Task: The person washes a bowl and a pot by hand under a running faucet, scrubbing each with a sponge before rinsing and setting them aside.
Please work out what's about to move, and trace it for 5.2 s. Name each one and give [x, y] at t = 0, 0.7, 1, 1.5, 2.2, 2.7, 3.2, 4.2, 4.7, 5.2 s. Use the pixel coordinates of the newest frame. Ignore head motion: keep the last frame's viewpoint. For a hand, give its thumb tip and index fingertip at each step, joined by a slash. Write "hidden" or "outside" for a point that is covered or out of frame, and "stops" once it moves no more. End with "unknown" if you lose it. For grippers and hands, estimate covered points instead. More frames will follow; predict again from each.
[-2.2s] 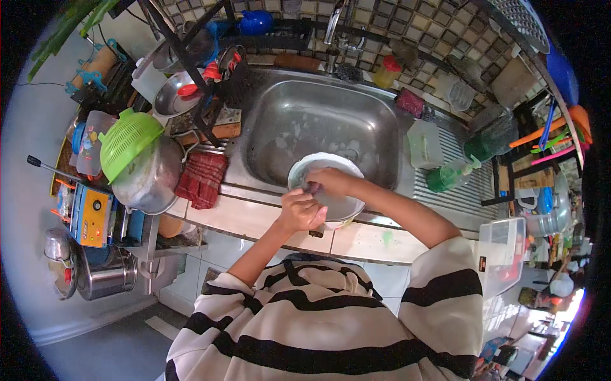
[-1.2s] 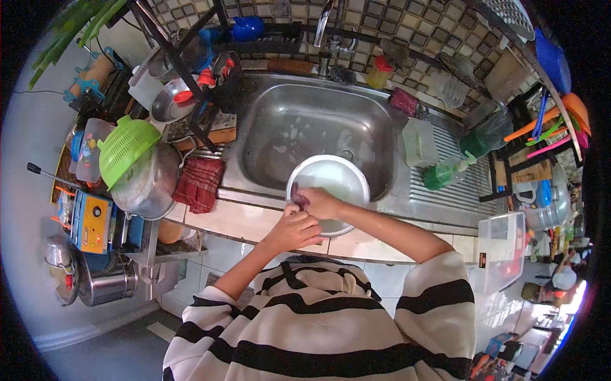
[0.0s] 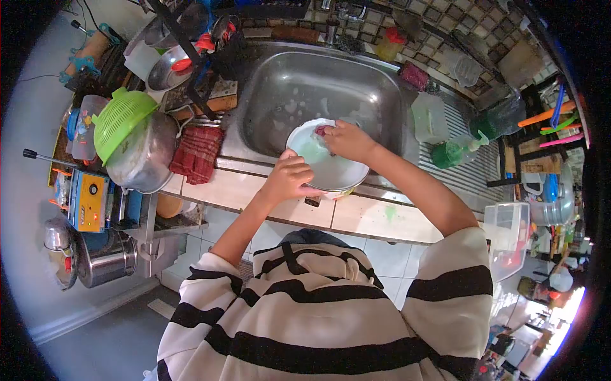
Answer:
white enamel pot with floral print: [327, 158] [329, 155] [327, 154] [333, 161] [333, 156] [336, 150] [330, 126] [314, 95] [303, 89] [305, 107]
maroon scouring sponge: [324, 132] [322, 175] [296, 151] [331, 135] [336, 172] [325, 163] [346, 121] [309, 98] [341, 103] [426, 84]
left hand: [319, 194]/[302, 182] [318, 194]/[302, 180] [319, 195]/[304, 180] [324, 204]/[309, 189] [326, 191]/[309, 179] [333, 175]/[316, 165] [321, 112]/[308, 124] [277, 90]/[293, 90] [266, 90]/[282, 85] [274, 88]/[290, 84]
right hand: [334, 145]/[332, 142] [325, 187]/[322, 188] [302, 170]/[293, 168] [342, 156]/[339, 152] [350, 178]/[345, 170] [330, 174]/[329, 176] [359, 137]/[353, 119] [321, 107]/[320, 89] [348, 93]/[348, 98] [437, 88]/[437, 87]

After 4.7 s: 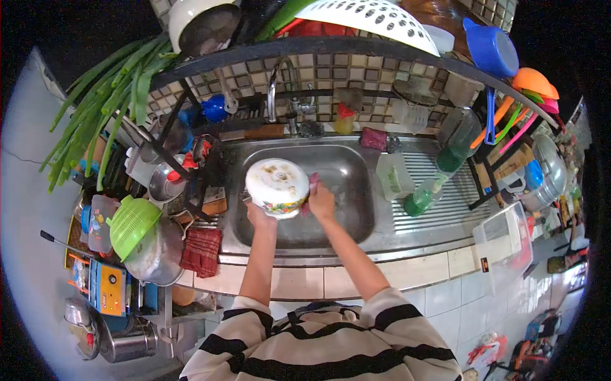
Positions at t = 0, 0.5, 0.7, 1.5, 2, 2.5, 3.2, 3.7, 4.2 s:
white enamel pot with floral print: [277, 187] [282, 201] [287, 197] [281, 184] [294, 187] [292, 185] [290, 184] [287, 179] [286, 185]
maroon scouring sponge: [311, 190] [376, 152] [400, 154] [392, 179] stops
left hand: [247, 194]/[259, 187] [254, 189]/[266, 183] [262, 180]/[272, 179] [266, 167]/[276, 171] [276, 163]/[285, 169] [279, 162]/[287, 168] [267, 164]/[276, 166] [256, 168]/[266, 168] [256, 174]/[267, 173]
right hand: [312, 183]/[315, 186] [383, 154]/[385, 152] [398, 153]/[402, 155] [309, 106]/[309, 107] [290, 149]/[291, 143] [276, 155]/[276, 152] [273, 163]/[280, 155] [273, 162]/[279, 158] [298, 146]/[309, 137]

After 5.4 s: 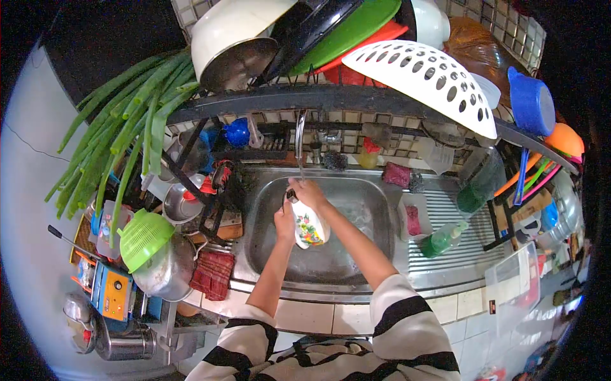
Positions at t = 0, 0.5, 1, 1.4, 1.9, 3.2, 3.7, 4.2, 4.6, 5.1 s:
white enamel pot with floral print: [309, 221] [306, 208] [320, 197] [323, 201] [310, 206] [307, 199] [315, 206] [305, 217] [311, 208] [311, 205]
left hand: [286, 201]/[295, 201] [275, 205]/[290, 198] [288, 189]/[308, 190] [304, 192]/[298, 188] [282, 192]/[283, 196] [269, 192]/[283, 187] [310, 182]/[307, 187] [285, 192]/[285, 206] [292, 184]/[290, 195] [283, 180]/[287, 191]
right hand: [291, 180]/[293, 186] [331, 191]/[321, 199] [319, 197]/[321, 199] [312, 211]/[317, 209] [295, 186]/[308, 178] [332, 170]/[324, 183] [313, 184]/[321, 191] [298, 186]/[300, 194] [294, 183]/[295, 187] [304, 194]/[317, 197]

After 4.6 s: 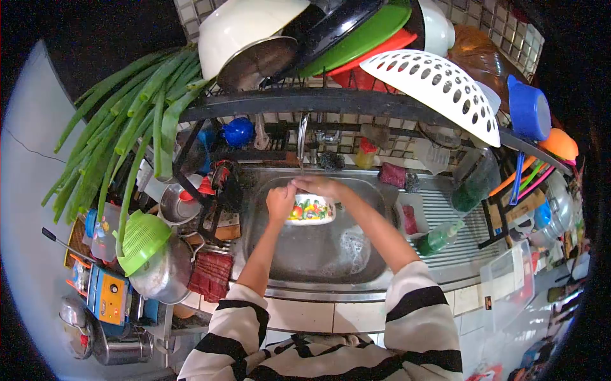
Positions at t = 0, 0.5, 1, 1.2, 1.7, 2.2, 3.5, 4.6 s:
white enamel pot with floral print: [310, 209] [310, 205] [300, 202] [302, 208] [301, 193] [301, 206] [311, 216] [317, 212]
left hand: [291, 185]/[289, 196] [282, 180]/[286, 191] [281, 193]/[277, 187] [279, 193]/[278, 186] [275, 201]/[278, 197] [281, 200]/[276, 202] [299, 199]/[304, 185] [300, 198]/[301, 193]
right hand: [294, 184]/[295, 187] [304, 194]/[316, 197] [288, 187]/[293, 193] [290, 186]/[295, 194] [297, 184]/[301, 185] [291, 208]/[294, 207] [285, 175]/[292, 182] [285, 181]/[283, 184]

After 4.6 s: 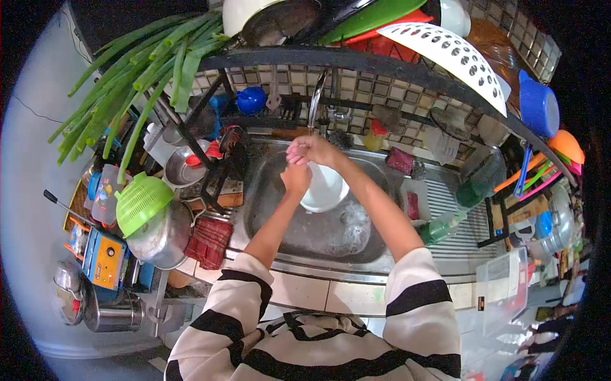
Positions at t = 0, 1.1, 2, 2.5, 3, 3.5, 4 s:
white enamel pot with floral print: [322, 186] [308, 185] [310, 185] [323, 178] [310, 183] stops
left hand: [306, 170]/[307, 165] [286, 176]/[284, 162] [280, 176]/[293, 186] [324, 152]/[322, 149] [304, 162]/[297, 166] [283, 162]/[292, 167] [286, 168]/[297, 173]
right hand: [293, 150]/[291, 153] [287, 152]/[295, 161] [303, 153]/[309, 163] [331, 149]/[334, 158] [291, 155]/[294, 156] [303, 175]/[300, 160] [313, 159]/[319, 152]

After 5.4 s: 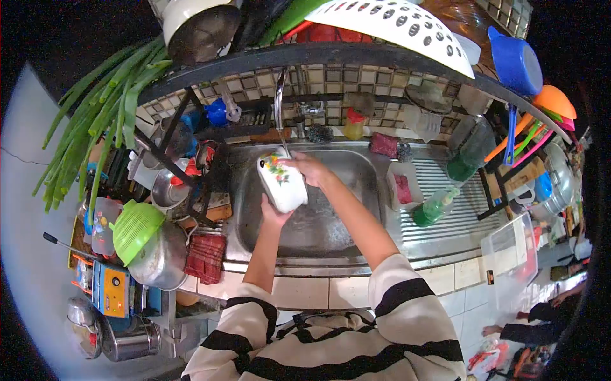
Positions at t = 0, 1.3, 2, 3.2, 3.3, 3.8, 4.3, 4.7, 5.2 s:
white enamel pot with floral print: [282, 181] [294, 180] [281, 179] [277, 182] [275, 182] [295, 185] [291, 185] [301, 174] [296, 185]
left hand: [266, 190]/[280, 180] [266, 160]/[272, 175] [251, 182]/[264, 172] [242, 169]/[256, 173] [243, 171]/[258, 177] [269, 173]/[275, 184] [252, 172]/[263, 181] [264, 159]/[277, 156] [267, 165]/[280, 171]
right hand: [284, 159]/[280, 158] [299, 147]/[299, 155] [303, 149]/[293, 157] [275, 154]/[277, 150] [265, 157]/[267, 148] [283, 153]/[288, 156] [294, 156]/[293, 160] [335, 155]/[320, 160] [319, 161]/[315, 171]

